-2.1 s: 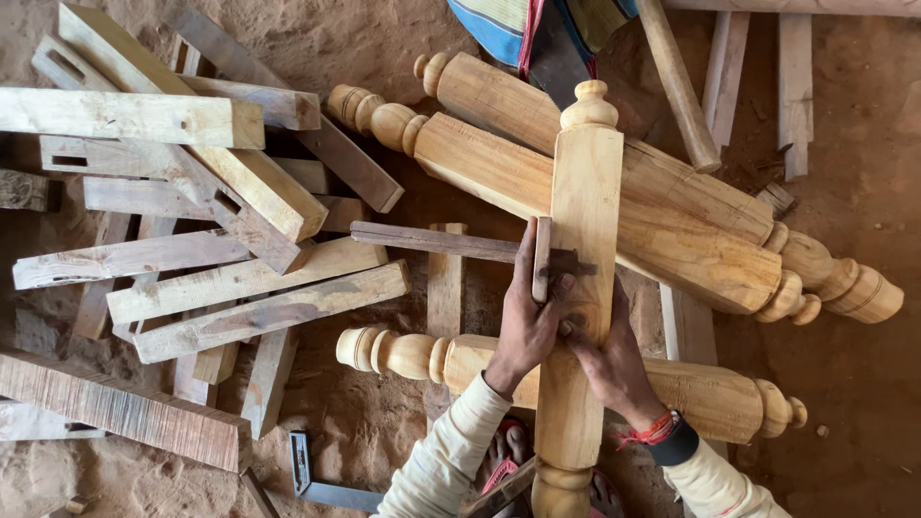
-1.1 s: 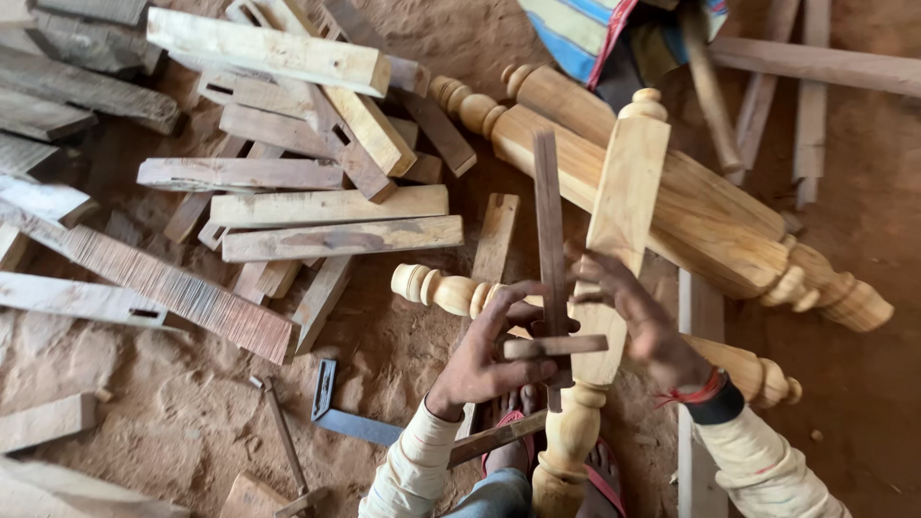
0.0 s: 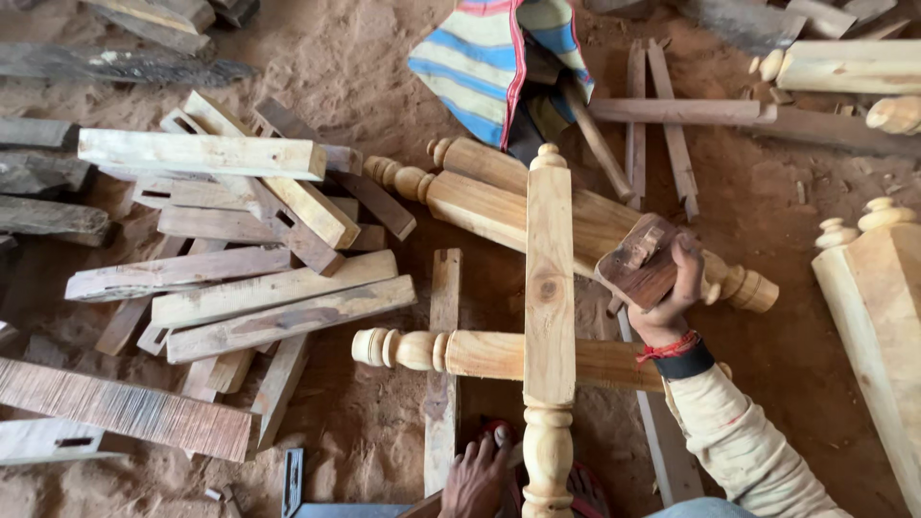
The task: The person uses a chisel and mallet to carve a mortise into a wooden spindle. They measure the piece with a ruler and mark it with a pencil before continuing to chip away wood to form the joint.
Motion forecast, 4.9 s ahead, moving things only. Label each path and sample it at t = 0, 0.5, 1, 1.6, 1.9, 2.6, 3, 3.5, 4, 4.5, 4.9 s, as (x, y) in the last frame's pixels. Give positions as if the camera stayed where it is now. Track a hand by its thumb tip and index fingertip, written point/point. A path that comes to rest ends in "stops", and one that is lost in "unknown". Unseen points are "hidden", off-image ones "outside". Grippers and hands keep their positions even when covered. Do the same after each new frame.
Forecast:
wooden marking gauge: (642, 262) (630, 281) (615, 292) (618, 290) (616, 293) (616, 288) (621, 281) (756, 250) (681, 241) stops
hammer with wooden handle: (429, 507) (432, 433) (526, 365) (532, 367) (524, 420) (511, 436) (493, 383) (472, 373) (502, 386) (497, 389) (498, 397)
left hand: (498, 469)/(503, 426) (423, 455)/(423, 431) (527, 408)/(509, 369) (549, 395)/(538, 342) (548, 389)/(545, 336) (542, 393)/(533, 354) (502, 401)/(476, 360) (483, 361)/(483, 328) (482, 335)/(514, 334) (483, 341)/(510, 340) (481, 348)/(507, 349)
right hand: (621, 267)/(686, 252) (620, 282)/(649, 265) (585, 309)/(617, 281) (636, 294)/(612, 299) (604, 293)/(632, 277) (647, 275)/(626, 269) (651, 270)/(623, 261) (854, 237)/(795, 248) (766, 231)/(706, 220) (759, 225)/(701, 237) (777, 232)/(711, 239)

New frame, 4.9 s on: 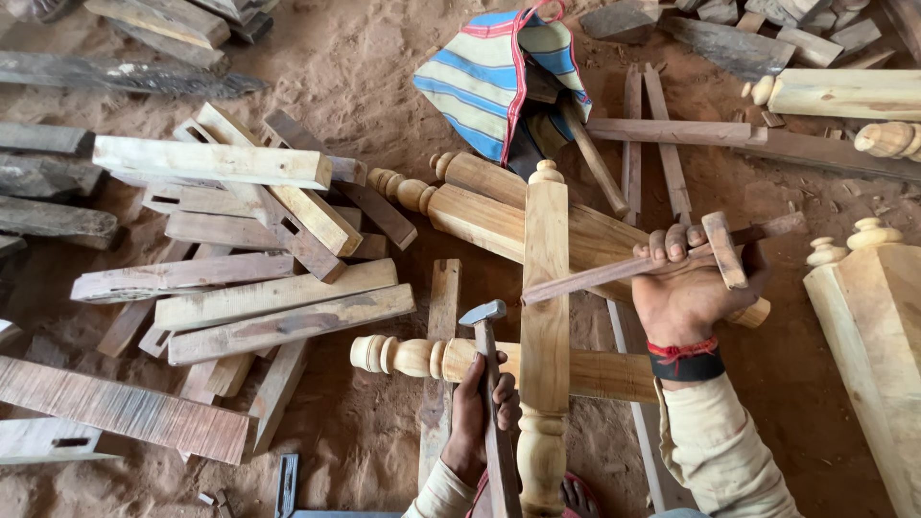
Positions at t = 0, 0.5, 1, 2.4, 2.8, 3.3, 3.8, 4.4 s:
wooden marking gauge: (676, 258) (671, 259) (677, 261) (633, 256) (632, 263) (581, 284) (577, 291) (641, 275)
hammer with wooden handle: (494, 406) (511, 405) (504, 410) (455, 392) (459, 391) (459, 388) (458, 388) (457, 399)
left hand: (478, 357)/(503, 358) (492, 357)/(520, 362) (488, 363)/(518, 363) (469, 403)/(438, 366) (493, 405)/(471, 361) (505, 384)/(505, 357) (496, 396)/(490, 372) (458, 394)/(424, 366)
right hand: (767, 247)/(702, 252) (763, 251)/(696, 252) (754, 247)/(690, 256) (689, 241)/(657, 213) (717, 248)/(639, 229) (658, 252)/(579, 243) (648, 255)/(573, 248) (713, 259)/(675, 248)

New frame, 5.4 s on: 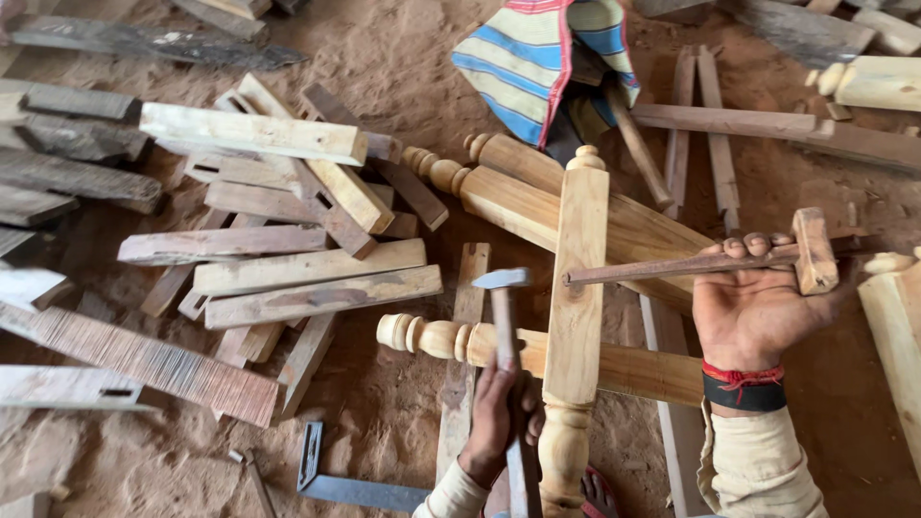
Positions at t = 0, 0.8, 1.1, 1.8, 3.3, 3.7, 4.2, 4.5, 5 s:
wooden marking gauge: (741, 260) (740, 264) (702, 268) (675, 268) (625, 283) (587, 316) (586, 318) (587, 320) (648, 301)
hammer with wooden handle: (509, 381) (526, 391) (504, 377) (503, 375) (504, 362) (477, 355) (487, 381) (487, 398) (465, 398)
left hand: (513, 367)/(529, 348) (519, 370)/(540, 353) (495, 371)/(514, 358) (487, 366)/(513, 359) (509, 384)/(533, 362) (484, 359)/(508, 347) (507, 394)/(519, 376) (496, 406)/(515, 391) (480, 409)/(477, 374)
right hand: (847, 253)/(780, 250) (833, 275)/(758, 255) (791, 276)/(716, 259) (756, 277)/(692, 241) (679, 248)/(622, 247) (634, 280)/(589, 274) (621, 279)/(573, 285) (622, 279)/(572, 287) (674, 255)/(661, 235)

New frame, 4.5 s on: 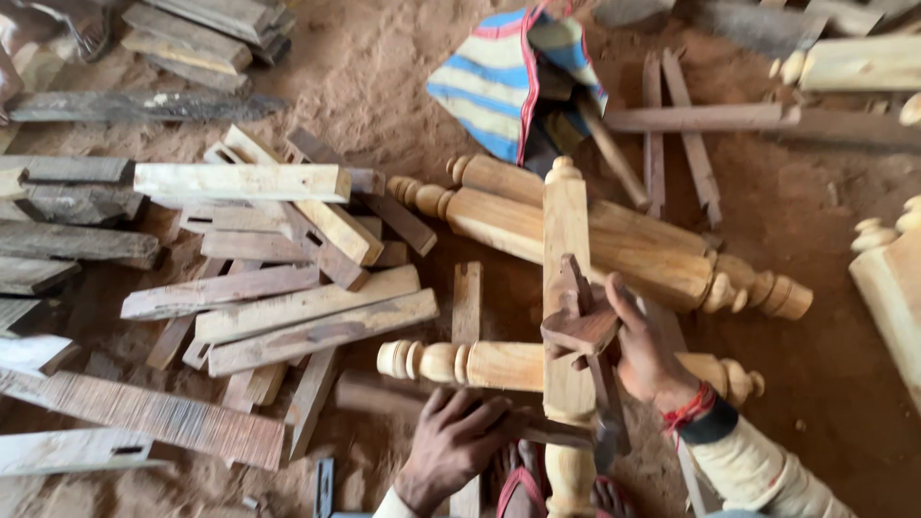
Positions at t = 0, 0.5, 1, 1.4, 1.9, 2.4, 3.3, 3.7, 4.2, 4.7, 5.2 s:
wooden marking gauge: (584, 328) (642, 302) (628, 317) (581, 303) (617, 289) (543, 322) (505, 295) (506, 300) (508, 301) (507, 274) (505, 276)
hammer with wooden handle: (489, 417) (470, 419) (491, 377) (506, 369) (422, 373) (397, 366) stops
left hand: (504, 424)/(521, 406) (490, 429)/(482, 393) (496, 424)/(472, 370) (515, 393)/(514, 354) (432, 365)/(436, 333) (492, 376)/(504, 324) (534, 286)/(522, 296) (534, 320)/(528, 296) (559, 323)/(530, 281) (544, 285)/(533, 260) (560, 293)/(527, 256)
right hand: (613, 283)/(566, 296) (660, 254)/(647, 235) (610, 279)/(605, 273) (623, 280)/(615, 278) (636, 279)/(638, 272) (569, 348)/(586, 329) (560, 357)/(593, 307) (557, 350)/(587, 295) (568, 352)/(593, 299) (565, 353)/(597, 305) (571, 357)/(590, 310)

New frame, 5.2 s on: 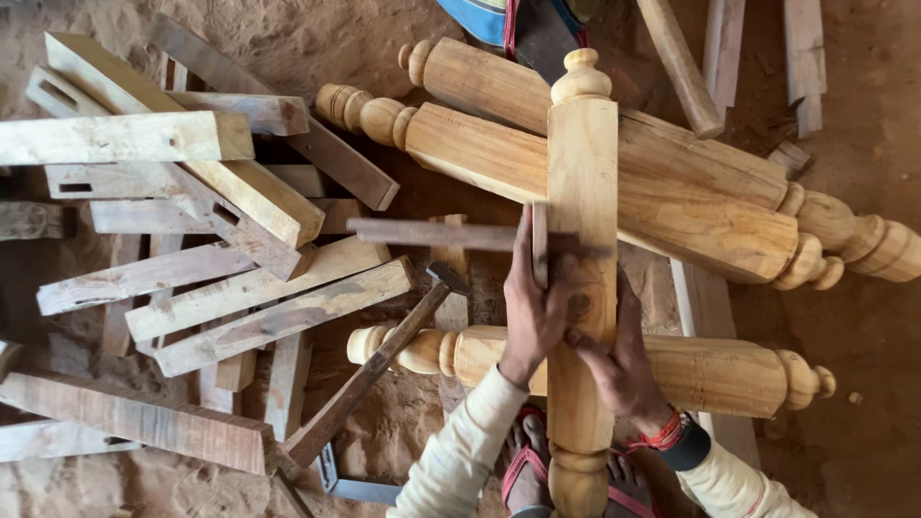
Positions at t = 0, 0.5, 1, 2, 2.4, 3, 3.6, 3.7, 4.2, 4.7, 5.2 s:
wooden marking gauge: (497, 239) (495, 223) (497, 278) (593, 381) (623, 418) (711, 351) (686, 247) (674, 250) (671, 276) (663, 277) (652, 279)
hammer with wooden handle: (373, 366) (373, 366) (373, 366) (373, 366) (373, 366) (383, 352) (394, 336) (407, 353) (563, 495) (452, 515) (497, 437)
left hand: (569, 258)/(526, 207) (569, 247)/(525, 194) (567, 303)/(523, 249) (562, 479)/(550, 360) (603, 366)/(589, 325) (489, 275)/(458, 245) (430, 288)/(419, 269) (426, 332)/(431, 296) (539, 459)/(539, 413) (536, 423)/(551, 391) (521, 434)/(526, 384)
right hand: (581, 340)/(607, 269) (596, 337)/(620, 265) (599, 329)/(616, 262) (595, 462)/(565, 459) outside/(630, 402) (764, 340)/(690, 334) (715, 245)/(693, 256) (707, 248)/(672, 260) (659, 306)/(665, 302) (672, 293)/(656, 279) (680, 274)/(647, 279)

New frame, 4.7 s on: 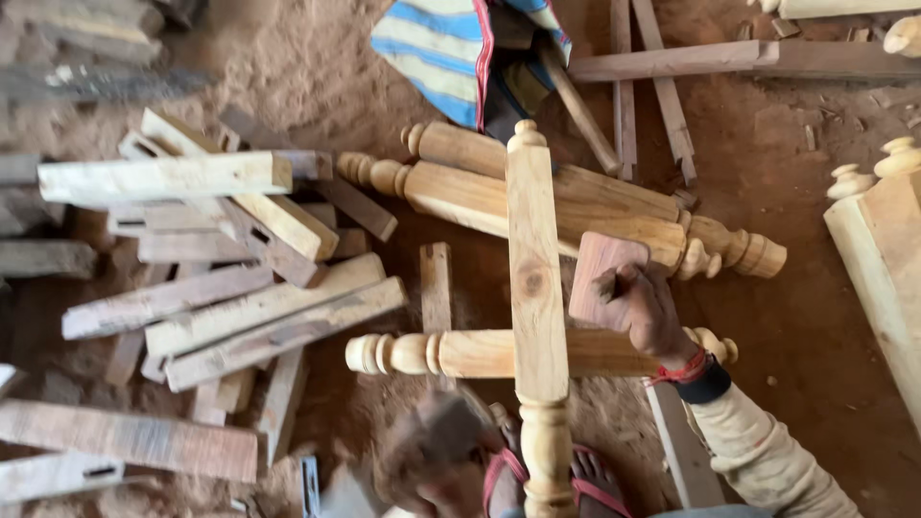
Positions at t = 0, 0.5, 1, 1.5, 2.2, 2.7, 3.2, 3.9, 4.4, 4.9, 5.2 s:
wooden marking gauge: (607, 282) (601, 289) (596, 289) (617, 270) (550, 265) (449, 277) (466, 278) (467, 293) (470, 295) (426, 301) (502, 305)
hammer with wooden handle: (439, 453) (476, 355) (501, 355) (433, 312) (384, 349) stops
left hand: (510, 394)/(522, 363) (496, 386)/(499, 339) (495, 378)/(502, 339) (442, 311)/(428, 285) (543, 382)/(522, 284) (484, 299)/(467, 271) (521, 295)/(489, 274) (527, 309)/(496, 266) (534, 313)/(497, 269) (492, 380)/(495, 328) (537, 410)/(546, 332)
right hand: (615, 294)/(603, 285) (621, 283)/(597, 289) (606, 302)/(602, 279) (637, 259)/(614, 277) (548, 338)/(538, 312) (566, 278)/(585, 230) (534, 334)/(561, 267) (549, 323)/(565, 273) (549, 325)/(566, 271) (579, 325)/(564, 304) (577, 342)/(528, 369)

